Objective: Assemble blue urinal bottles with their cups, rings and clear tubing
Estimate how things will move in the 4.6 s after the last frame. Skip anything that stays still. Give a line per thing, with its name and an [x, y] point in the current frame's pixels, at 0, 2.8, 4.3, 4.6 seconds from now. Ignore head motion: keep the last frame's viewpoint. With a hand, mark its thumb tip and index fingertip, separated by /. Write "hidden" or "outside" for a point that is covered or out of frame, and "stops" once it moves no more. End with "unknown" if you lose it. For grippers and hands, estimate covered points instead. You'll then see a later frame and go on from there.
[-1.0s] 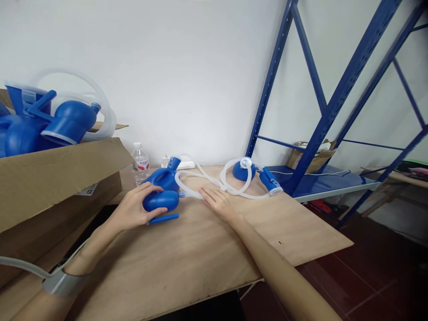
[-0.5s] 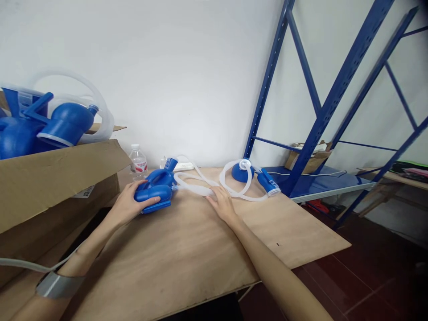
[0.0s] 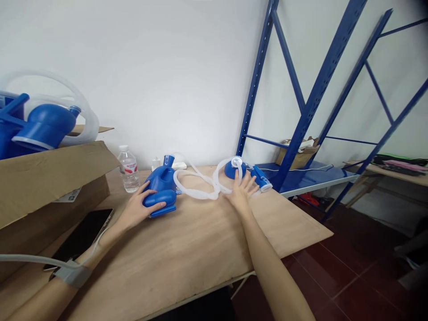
blue urinal cup with handle: [160, 202] [222, 183] stops
blue urinal bottle: [234, 169] [206, 204] stops
blue urinal cup with handle: [260, 178] [179, 221] [187, 223] [189, 225]
clear corrugated tubing with cap: [225, 177] [130, 224] [125, 220] [126, 220]
clear lid with strap: [266, 187] [173, 247] [186, 251] [189, 252]
right hand: [223, 193]/[237, 172] [177, 190]/[172, 183] [180, 188]/[176, 187] [180, 189]/[176, 191]

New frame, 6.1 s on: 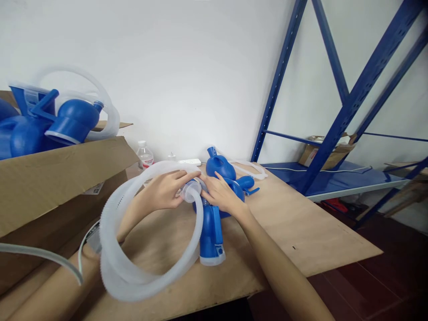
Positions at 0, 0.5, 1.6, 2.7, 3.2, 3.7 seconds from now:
blue urinal bottle: [225, 200] [225, 202] [228, 200] [214, 196] stops
blue urinal cup with handle: [211, 232] [210, 228] [210, 224] [210, 201] [205, 185] [200, 172]
clear corrugated tubing with cap: [148, 230] [156, 220] [159, 237] [170, 200] [177, 179] [182, 162]
clear lid with strap: [213, 259] [209, 254] [210, 252] [204, 224] hidden hidden
left hand: [182, 191]/[200, 173] [188, 188]/[195, 181] [185, 186]/[194, 174] [168, 178]/[174, 169] unknown
right hand: [200, 189]/[193, 174] [204, 184]/[199, 166] [199, 186]/[199, 185] [206, 164]/[207, 166] unknown

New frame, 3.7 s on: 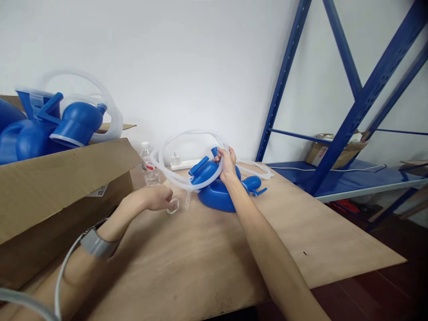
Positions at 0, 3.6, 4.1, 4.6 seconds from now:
clear corrugated tubing with cap: [186, 162] hidden [193, 168] [182, 172]
white plastic ring: hidden [163, 170] [166, 212] [167, 215]

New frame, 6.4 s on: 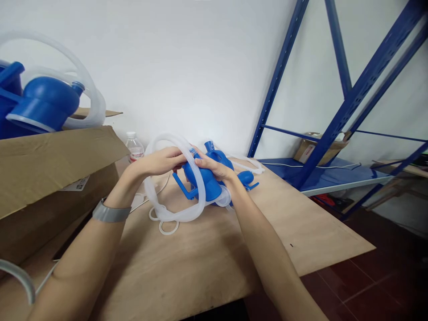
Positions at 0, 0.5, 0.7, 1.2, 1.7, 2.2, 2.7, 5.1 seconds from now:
clear corrugated tubing with cap: [174, 178] [175, 179] [176, 180] [176, 182] [172, 182] [180, 183] [183, 182] [174, 189]
left hand: [194, 159]/[192, 167] [195, 156]/[188, 165] [197, 155]/[191, 164] [194, 153]/[186, 162] [197, 148]/[189, 160] [202, 153]/[199, 152] [203, 154]/[199, 154] [205, 159]/[195, 166]

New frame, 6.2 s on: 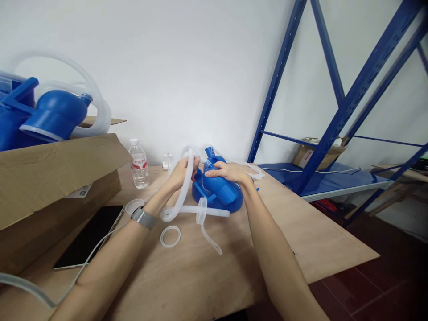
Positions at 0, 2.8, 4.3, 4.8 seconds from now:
blue urinal cup with handle: [220, 185] hidden [269, 199] [266, 205]
left hand: [206, 160]/[198, 169] [203, 183]/[203, 182] [176, 253]/[184, 232] [177, 243]/[188, 232]

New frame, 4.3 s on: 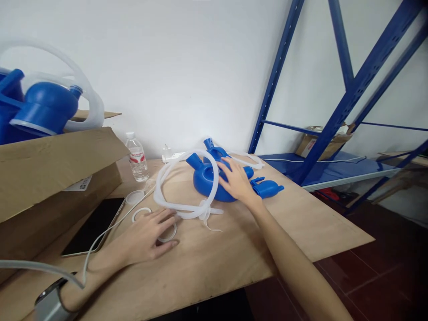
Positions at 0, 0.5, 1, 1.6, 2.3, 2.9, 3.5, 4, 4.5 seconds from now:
blue urinal cup with handle: [267, 189] [264, 195] [233, 217] [174, 227] [169, 230] [172, 228] stops
white plastic ring: [167, 232] [171, 229] [167, 211] [164, 207] [167, 209] [172, 208] stops
left hand: [175, 241]/[183, 222] [175, 232]/[186, 221] [172, 218]/[159, 221] [164, 214]/[173, 196] [171, 222]/[163, 193] [171, 223]/[171, 204] [172, 222]/[173, 201] [171, 220]/[173, 205] [171, 219]/[172, 199]
right hand: [219, 176]/[217, 163] [264, 201]/[258, 188] [224, 233]/[223, 210] [162, 229]/[172, 186] [167, 242]/[172, 203] [166, 241]/[177, 198] [168, 237]/[176, 203] [167, 235]/[173, 206] [168, 227]/[174, 206]

